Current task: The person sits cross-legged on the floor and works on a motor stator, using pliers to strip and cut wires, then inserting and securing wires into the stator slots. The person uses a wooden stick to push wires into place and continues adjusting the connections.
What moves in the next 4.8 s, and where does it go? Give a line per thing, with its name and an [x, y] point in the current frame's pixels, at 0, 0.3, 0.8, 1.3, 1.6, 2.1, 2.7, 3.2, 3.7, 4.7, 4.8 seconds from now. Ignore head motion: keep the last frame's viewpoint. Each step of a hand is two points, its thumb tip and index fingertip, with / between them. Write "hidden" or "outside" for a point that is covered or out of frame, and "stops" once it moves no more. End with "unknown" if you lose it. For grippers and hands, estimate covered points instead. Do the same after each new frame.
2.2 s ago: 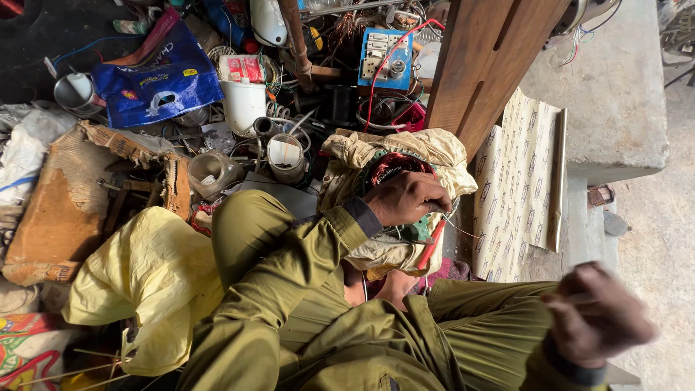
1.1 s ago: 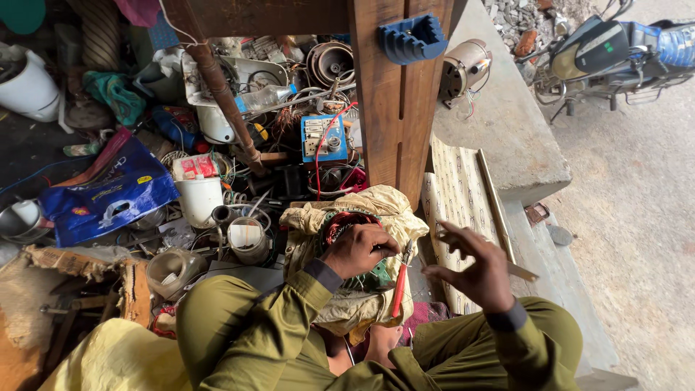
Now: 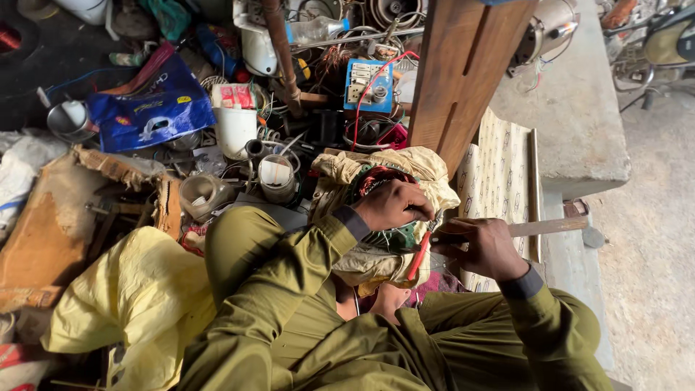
long flat metal blade: [515, 229] [499, 225] [489, 228] [551, 242] [494, 226] [538, 247] [535, 271] [486, 238] [596, 285] [517, 281] [485, 268]
thin copper lead wire: [440, 222] [434, 219] [430, 221] [436, 236] [426, 213] [438, 235] [437, 232] [432, 218] [441, 226] [442, 224] [436, 220]
right hand: [438, 251]/[441, 239] [426, 234]/[433, 217] [424, 235]/[427, 213] [483, 239]/[497, 211] [423, 219]/[426, 200] [476, 247]/[494, 211] [524, 308]/[551, 292] [430, 235]/[434, 212] [582, 284]/[590, 269] [459, 270]/[457, 253] [439, 247]/[443, 218]

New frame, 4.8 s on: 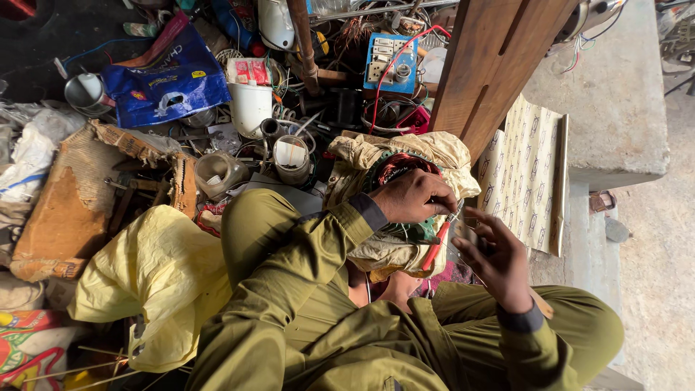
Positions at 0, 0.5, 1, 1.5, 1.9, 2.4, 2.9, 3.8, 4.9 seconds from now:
long flat metal blade: [508, 272] [501, 269] [527, 243] [579, 290] [528, 233] [609, 295] [520, 227] [524, 233] [533, 257]
thin copper lead wire: [458, 218] [459, 221] [459, 216] [466, 225] [456, 221] [476, 228] [442, 213] [438, 207] [454, 219]
left hand: [447, 214]/[452, 207] [446, 215]/[450, 209] [443, 213]/[451, 204] [446, 217]/[452, 212] [443, 212]/[451, 206] [440, 212]/[446, 205] [432, 207]/[444, 203] [424, 204]/[442, 197] [434, 209]/[442, 205]
right hand: [459, 246]/[466, 216] [467, 251]/[474, 227] [457, 233]/[471, 201] [531, 312]/[551, 318] [458, 243]/[459, 219] [537, 298]/[551, 270] [436, 236]/[435, 217] [434, 223]/[439, 201] [465, 250]/[468, 226]

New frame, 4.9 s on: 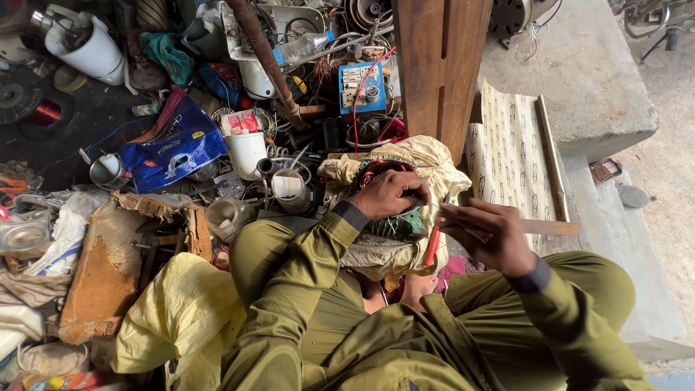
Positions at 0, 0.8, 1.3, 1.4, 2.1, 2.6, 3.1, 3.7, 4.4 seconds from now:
long flat metal blade: [513, 225] [497, 226] [480, 233] [479, 229] [455, 229] [545, 243] [461, 227] [593, 219] [537, 231]
thin copper lead wire: [437, 206] [436, 205] [425, 200] [425, 202] [437, 225] [456, 213] [428, 204] [455, 213] [411, 199]
left hand: [419, 203]/[425, 197] [420, 201]/[423, 195] [420, 203]/[423, 194] [418, 201]/[424, 192] [420, 206]/[420, 196] [425, 207]/[423, 200] [420, 203]/[420, 195] [425, 205]/[421, 197] [398, 190]/[396, 188]
right hand: [452, 232]/[448, 209] [446, 218]/[449, 196] [436, 226]/[432, 196] [427, 218]/[427, 197] [418, 211]/[437, 183] [522, 215]/[553, 194] [429, 221]/[429, 201] [565, 192]/[573, 186] [479, 204]/[487, 186]

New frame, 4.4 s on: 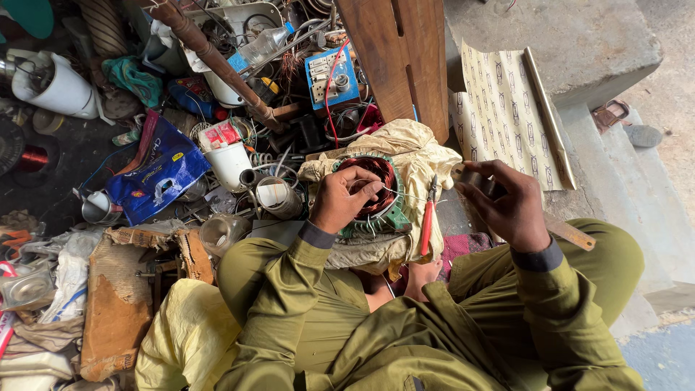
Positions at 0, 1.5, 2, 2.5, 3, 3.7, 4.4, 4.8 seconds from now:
long flat metal blade: [526, 209] [462, 199] [466, 203] [491, 200] [454, 194] [479, 198] [491, 226] [460, 238]
thin copper lead wire: [393, 191] [420, 181] [422, 182] [425, 184] [407, 182] [423, 180] [423, 185] [419, 185]
left hand: [378, 185]/[377, 182] [411, 185]/[404, 178] [410, 183]/[401, 179] [410, 184]/[401, 179] [405, 183]/[399, 175] [412, 180]/[401, 177] [410, 186]/[402, 182] [410, 188]/[402, 182]
right hand: [462, 188]/[468, 167] [428, 186]/[425, 173] [433, 186]/[430, 163] [465, 186]/[460, 166] [409, 187]/[409, 163] [447, 187]/[447, 171] [478, 159]/[461, 151] [435, 185]/[420, 163]

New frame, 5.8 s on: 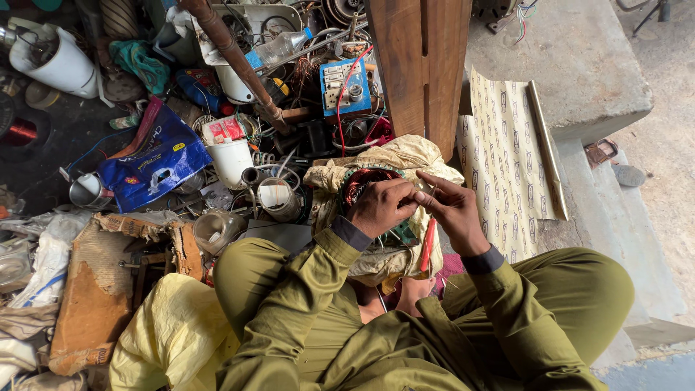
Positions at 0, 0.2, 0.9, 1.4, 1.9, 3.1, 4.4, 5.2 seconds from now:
long flat metal blade: [451, 212] [465, 208] [450, 224] [559, 214] [448, 220] [483, 231] [536, 185] [493, 205]
thin copper lead wire: [421, 197] [428, 196] [421, 199] [435, 199] [414, 201] [430, 212] [431, 203] [433, 198]
right hand: [418, 198]/[418, 172] [433, 193]/[438, 169] [429, 203]/[418, 197] [585, 173]/[571, 163] [421, 224]/[415, 197] [454, 231]/[455, 209] [506, 175]/[517, 147] [472, 187]/[479, 164]

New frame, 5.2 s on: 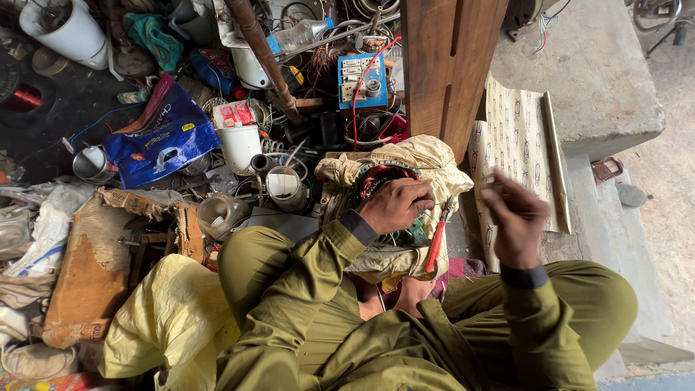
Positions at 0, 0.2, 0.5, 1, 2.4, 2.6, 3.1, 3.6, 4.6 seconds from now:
long flat metal blade: [506, 212] [594, 208] [477, 227] [466, 226] [602, 243] [639, 216] [496, 213] [487, 205] [541, 218]
thin copper lead wire: [445, 200] [443, 199] [441, 207] [436, 202] [446, 206] [441, 204] [421, 205] [420, 197] [432, 231]
left hand: [432, 206]/[425, 203] [431, 206]/[422, 200] [431, 213]/[422, 204] [429, 218]/[427, 205] [431, 207]/[429, 201] [430, 202]/[427, 198] [412, 194]/[414, 199] [413, 198]/[414, 203] [420, 220]/[424, 215]
right hand: [486, 192]/[495, 170] [563, 189]/[577, 172] [449, 210]/[445, 201] [443, 207]/[433, 202] [561, 231]/[591, 217] [578, 187]/[592, 169] [449, 220]/[438, 198] [432, 215]/[423, 195] [491, 186]/[498, 159]

